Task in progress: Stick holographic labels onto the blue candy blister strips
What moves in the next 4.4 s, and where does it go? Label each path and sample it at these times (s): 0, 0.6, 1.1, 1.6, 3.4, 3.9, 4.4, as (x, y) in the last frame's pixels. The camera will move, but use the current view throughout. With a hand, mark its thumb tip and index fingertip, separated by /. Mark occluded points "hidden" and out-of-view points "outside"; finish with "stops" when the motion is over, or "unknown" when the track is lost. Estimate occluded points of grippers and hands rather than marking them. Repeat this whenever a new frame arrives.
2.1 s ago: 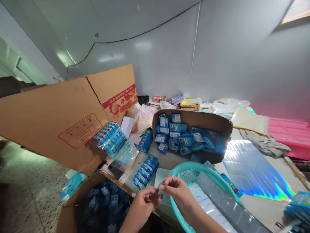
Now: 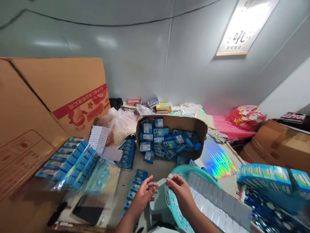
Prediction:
holographic label sheet: (218, 204) (218, 204) (218, 204) (218, 204) (175, 205) outside (192, 215)
small holographic label: (164, 181) (149, 173) (146, 172) (145, 173) hidden hidden hidden
left hand: (155, 187)/(153, 178) (146, 172)/(145, 177) (143, 169)/(143, 173) (141, 170)/(141, 172) unknown
right hand: (167, 178)/(170, 180) (154, 170)/(153, 175) (151, 169)/(150, 175) (150, 171)/(148, 176) outside/(211, 232) outside/(189, 210) (213, 217)/(208, 227)

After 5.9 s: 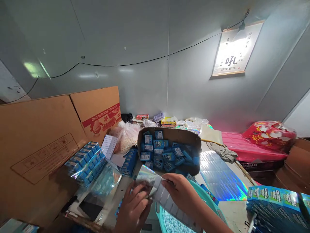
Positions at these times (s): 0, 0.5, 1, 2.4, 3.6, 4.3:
holographic label sheet: (167, 197) (189, 206) (204, 211) stops
small holographic label: hidden (123, 195) (132, 181) (137, 171) (136, 171) (137, 179)
left hand: (149, 203)/(152, 204) (127, 194)/(123, 200) (132, 182)/(130, 185) (129, 163)/(131, 161) (135, 171)/(139, 172) (137, 175)/(138, 179)

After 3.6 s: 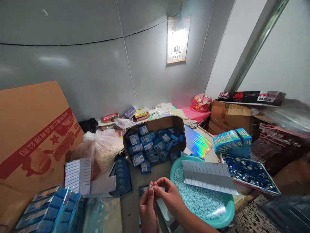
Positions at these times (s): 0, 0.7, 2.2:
small holographic label: (152, 186) (150, 193) (148, 193)
left hand: (152, 188)/(153, 185) (149, 189)/(149, 191) (147, 189)/(145, 190)
right hand: (153, 186)/(155, 185) (151, 191)/(151, 190) (153, 191)/(153, 193)

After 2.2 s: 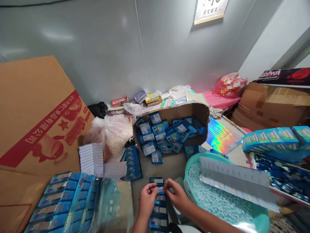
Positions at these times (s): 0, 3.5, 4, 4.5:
holographic label sheet: (236, 182) (243, 185) (236, 188) (251, 202)
blue candy blister strip: (132, 162) hidden (159, 213) (159, 213)
right hand: (165, 189)/(166, 191) (250, 174)/(244, 163) (263, 199)/(248, 199) (266, 206)/(249, 189)

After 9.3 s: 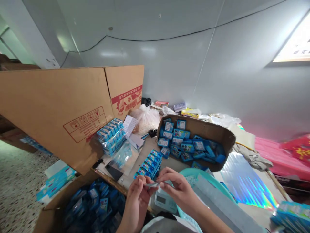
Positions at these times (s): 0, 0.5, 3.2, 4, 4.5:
holographic label sheet: (218, 204) (218, 204) (233, 202) (204, 184) (199, 172)
small holographic label: (152, 184) (164, 188) hidden hidden hidden
left hand: (142, 179)/(146, 186) (156, 179)/(155, 183) unknown
right hand: (160, 183)/(157, 185) (171, 194)/(163, 193) (274, 210)/(263, 216) (162, 178)/(155, 177) (154, 153)/(148, 159)

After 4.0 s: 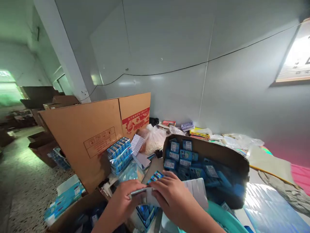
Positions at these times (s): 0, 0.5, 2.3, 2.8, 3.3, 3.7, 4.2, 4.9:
holographic label sheet: (174, 194) (163, 178) (157, 163) (179, 183) (191, 210) stops
small holographic label: hidden hidden (138, 166) (126, 162) (140, 164) (148, 172) (156, 193) (148, 206)
left hand: (146, 195)/(149, 195) (134, 170)/(135, 170) (131, 173)/(132, 171) (117, 162)/(119, 160) (135, 166)/(132, 161) (142, 174)/(141, 169) (147, 196)/(143, 183) (147, 201)/(151, 200)
right hand: (153, 194)/(147, 192) (147, 169)/(142, 174) (153, 149)/(149, 151) (182, 174)/(182, 178) (191, 200)/(190, 194) (159, 183)/(157, 178) (160, 189)/(160, 194) (153, 202)/(149, 185)

